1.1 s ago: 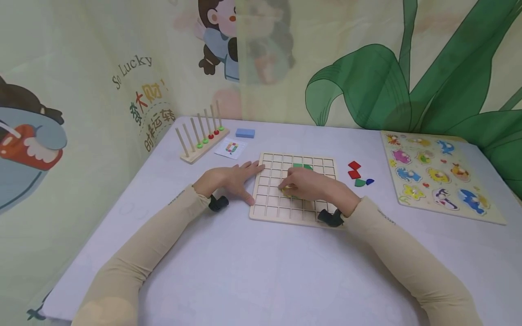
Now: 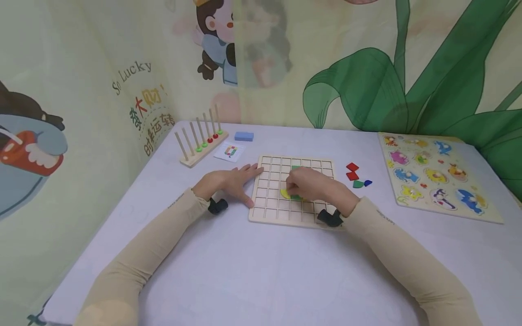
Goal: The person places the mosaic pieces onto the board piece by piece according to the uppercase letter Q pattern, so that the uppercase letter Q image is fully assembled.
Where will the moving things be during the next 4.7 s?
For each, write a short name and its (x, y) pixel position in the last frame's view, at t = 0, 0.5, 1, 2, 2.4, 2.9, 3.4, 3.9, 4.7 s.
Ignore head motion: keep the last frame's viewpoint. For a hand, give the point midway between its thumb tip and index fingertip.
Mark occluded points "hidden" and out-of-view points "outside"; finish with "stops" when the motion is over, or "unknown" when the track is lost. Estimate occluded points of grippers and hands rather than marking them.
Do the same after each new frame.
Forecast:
red square mosaic piece: (352, 176) (351, 174) (350, 172) (303, 174) (292, 179) (286, 182) stops
right hand: (286, 195) (331, 174) (350, 177) (300, 178) (286, 186) (281, 187) (283, 183) (282, 184) (316, 164)

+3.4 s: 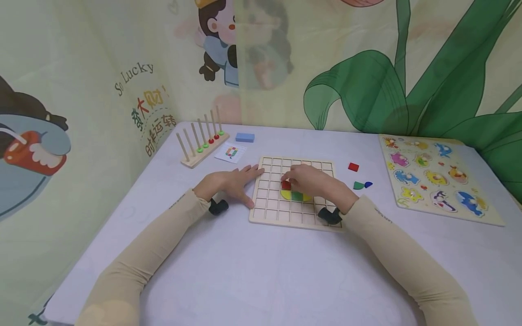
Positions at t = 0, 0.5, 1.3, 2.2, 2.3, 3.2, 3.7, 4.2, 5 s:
red square mosaic piece: (353, 167) (353, 167) hidden (350, 168) (351, 168) (304, 165) (286, 174) stops
right hand: (284, 184) (283, 185) (317, 165) (348, 172) (349, 172) (302, 167) (282, 177) (285, 175) (298, 176)

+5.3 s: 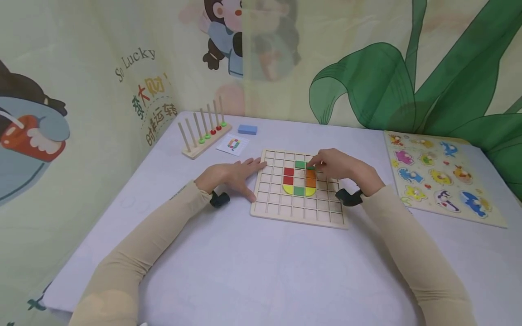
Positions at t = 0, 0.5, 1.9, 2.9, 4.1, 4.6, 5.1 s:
green quarter-circle mosaic piece: (361, 183) (361, 183) (350, 168) (291, 155) (290, 163) stops
right hand: (312, 169) (359, 176) (347, 173) (287, 159) (287, 163) stops

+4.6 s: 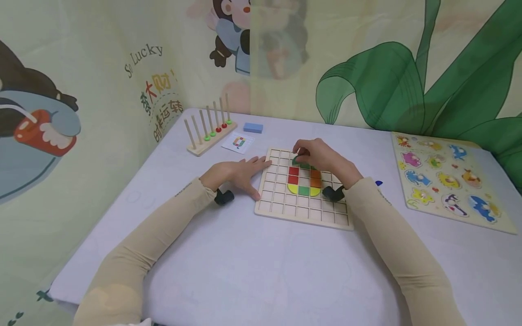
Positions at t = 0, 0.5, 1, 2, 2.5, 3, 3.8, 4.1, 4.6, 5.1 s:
blue semicircle mosaic piece: (378, 183) (378, 183) (378, 183) (378, 183) (378, 183) (374, 183) (368, 179) (365, 178) (318, 201) (314, 203)
right hand: (294, 159) (295, 162) (293, 162) (310, 163) (372, 183) (374, 186) (366, 181) (362, 182) (315, 208) (313, 210)

